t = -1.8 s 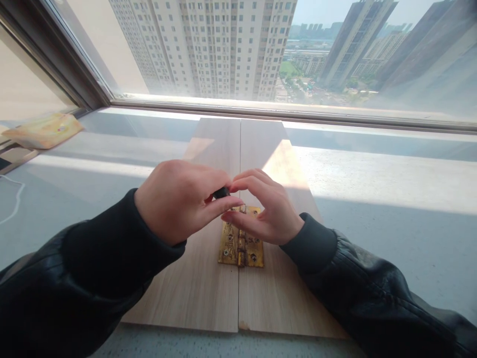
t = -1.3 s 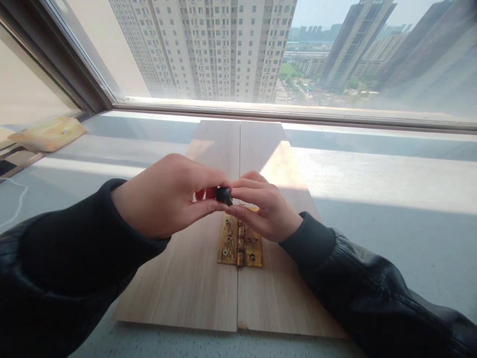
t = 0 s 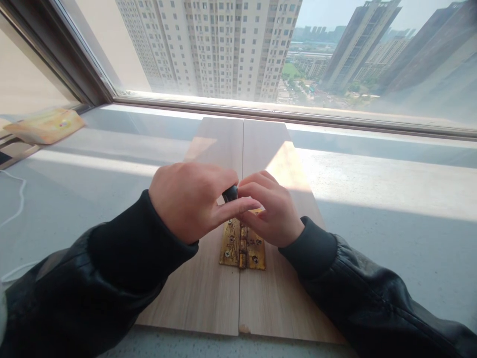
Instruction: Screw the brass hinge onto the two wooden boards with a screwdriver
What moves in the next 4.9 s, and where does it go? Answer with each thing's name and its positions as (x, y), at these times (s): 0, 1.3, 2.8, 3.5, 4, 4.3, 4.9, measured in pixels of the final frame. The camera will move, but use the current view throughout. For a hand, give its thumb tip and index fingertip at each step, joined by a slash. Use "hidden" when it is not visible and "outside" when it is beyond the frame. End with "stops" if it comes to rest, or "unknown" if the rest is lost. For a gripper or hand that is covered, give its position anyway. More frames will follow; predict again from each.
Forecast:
black-handled screwdriver: (230, 195) (208, 200) (210, 202) (206, 203) (209, 184) (211, 184) (213, 192)
left hand: (257, 200)/(225, 192) (210, 178)/(206, 177) (204, 186)/(205, 192) (201, 184)/(200, 191) (196, 168)/(201, 172) (205, 173)/(214, 169) (211, 192)/(225, 186)
right hand: (230, 207)/(234, 203) (231, 210)/(241, 215) (237, 208)/(243, 216) (233, 208)/(240, 211) (251, 178)/(257, 186) (275, 181)/(278, 187) (279, 174)/(281, 194)

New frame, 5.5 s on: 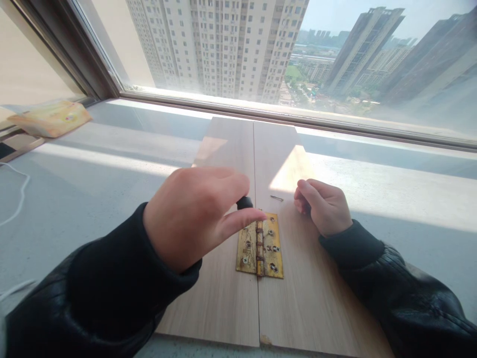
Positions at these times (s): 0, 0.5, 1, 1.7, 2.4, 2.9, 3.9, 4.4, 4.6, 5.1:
black-handled screwdriver: (244, 204) (251, 200) (233, 201) (215, 185) (219, 189) (221, 189) (221, 190) (222, 190) (221, 190) (218, 185)
small metal screw: hidden hidden hidden hidden hidden (248, 209) (280, 188) (274, 190) (275, 196) (275, 199)
left hand: (263, 209)/(235, 206) (255, 206)/(259, 196) (259, 195)/(210, 213) (214, 157)/(185, 184) (215, 167)/(201, 191) (216, 167)/(202, 191) (216, 169)/(204, 191) (216, 168)/(203, 191) (216, 169)/(203, 191) (213, 161)/(203, 183)
right hand: (299, 181)/(297, 201) (274, 208)/(278, 209) (250, 224)/(264, 221) (249, 215)/(255, 221) (243, 216)/(254, 212) (248, 214)/(256, 213) (283, 190)/(283, 190) (277, 186)/(281, 190) (275, 191)/(279, 195) (274, 202)/(275, 199)

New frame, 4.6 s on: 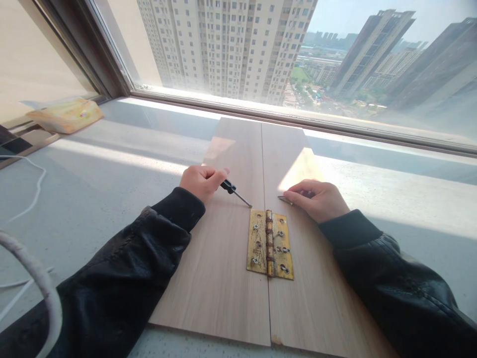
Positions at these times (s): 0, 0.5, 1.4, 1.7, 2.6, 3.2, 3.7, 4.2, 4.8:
black-handled screwdriver: (233, 190) (230, 185) (249, 206) (250, 207) (264, 201) (270, 199) (259, 203) (264, 203) (274, 219)
left hand: (228, 169)/(215, 191) (226, 161)/(216, 183) (257, 186)/(228, 203) (260, 191)/(228, 205) (282, 209)/(251, 209) (285, 207)/(250, 210) (267, 211)/(241, 216) (277, 203)/(239, 220) (270, 219)/(258, 221)
right hand: (285, 193)/(288, 197) (283, 204)/(284, 200) (287, 198)/(286, 199) stops

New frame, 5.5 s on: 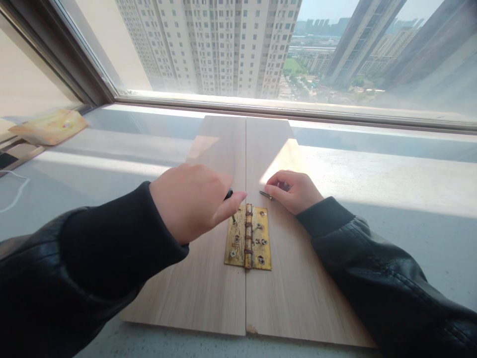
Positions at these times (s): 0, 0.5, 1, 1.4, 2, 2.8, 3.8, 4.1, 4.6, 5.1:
black-handled screwdriver: (229, 197) (226, 206) (227, 203) (228, 201) (230, 205) (229, 203) (226, 198) (225, 198) (228, 199) (218, 198)
left hand: (243, 194)/(211, 205) (242, 204)/(210, 208) (244, 197)/(209, 211) (253, 198)/(208, 212) (242, 209)/(211, 210) (245, 196)/(203, 215) (257, 200)/(208, 210) (251, 202)/(200, 211) (250, 205)/(208, 208) (247, 206)/(203, 206)

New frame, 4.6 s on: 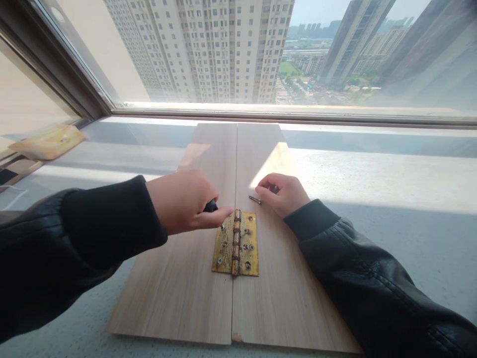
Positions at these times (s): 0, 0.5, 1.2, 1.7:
black-handled screwdriver: (211, 207) (201, 206) (213, 212) (221, 200)
left hand: (233, 212)/(192, 216) (228, 213)/(188, 214) (230, 221)/(225, 210) (227, 218)/(232, 204)
right hand: (258, 188)/(261, 193) (259, 187)/(260, 192) (213, 217)/(200, 204) (210, 204)/(226, 202)

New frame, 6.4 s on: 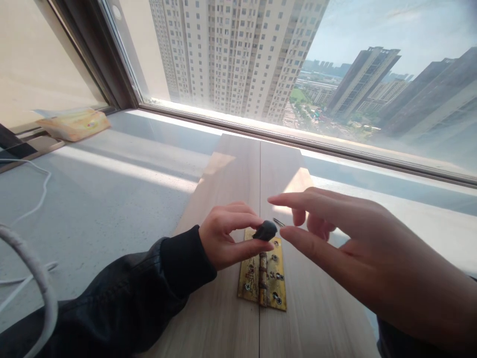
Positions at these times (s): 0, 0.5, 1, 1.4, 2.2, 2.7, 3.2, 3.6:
left hand: (274, 250)/(271, 236) (268, 254)/(266, 236) (270, 245)/(266, 237) (267, 248)/(273, 238) (266, 250)/(264, 238) (266, 250)/(269, 250) (271, 256)/(275, 251) (273, 249)/(276, 244)
right hand: (290, 243)/(274, 221) (260, 237)/(265, 236) (251, 226)/(276, 235) (263, 235)/(258, 229) (256, 234)/(265, 237) (248, 233)/(262, 232) (256, 229)/(284, 246) (256, 233)/(286, 238)

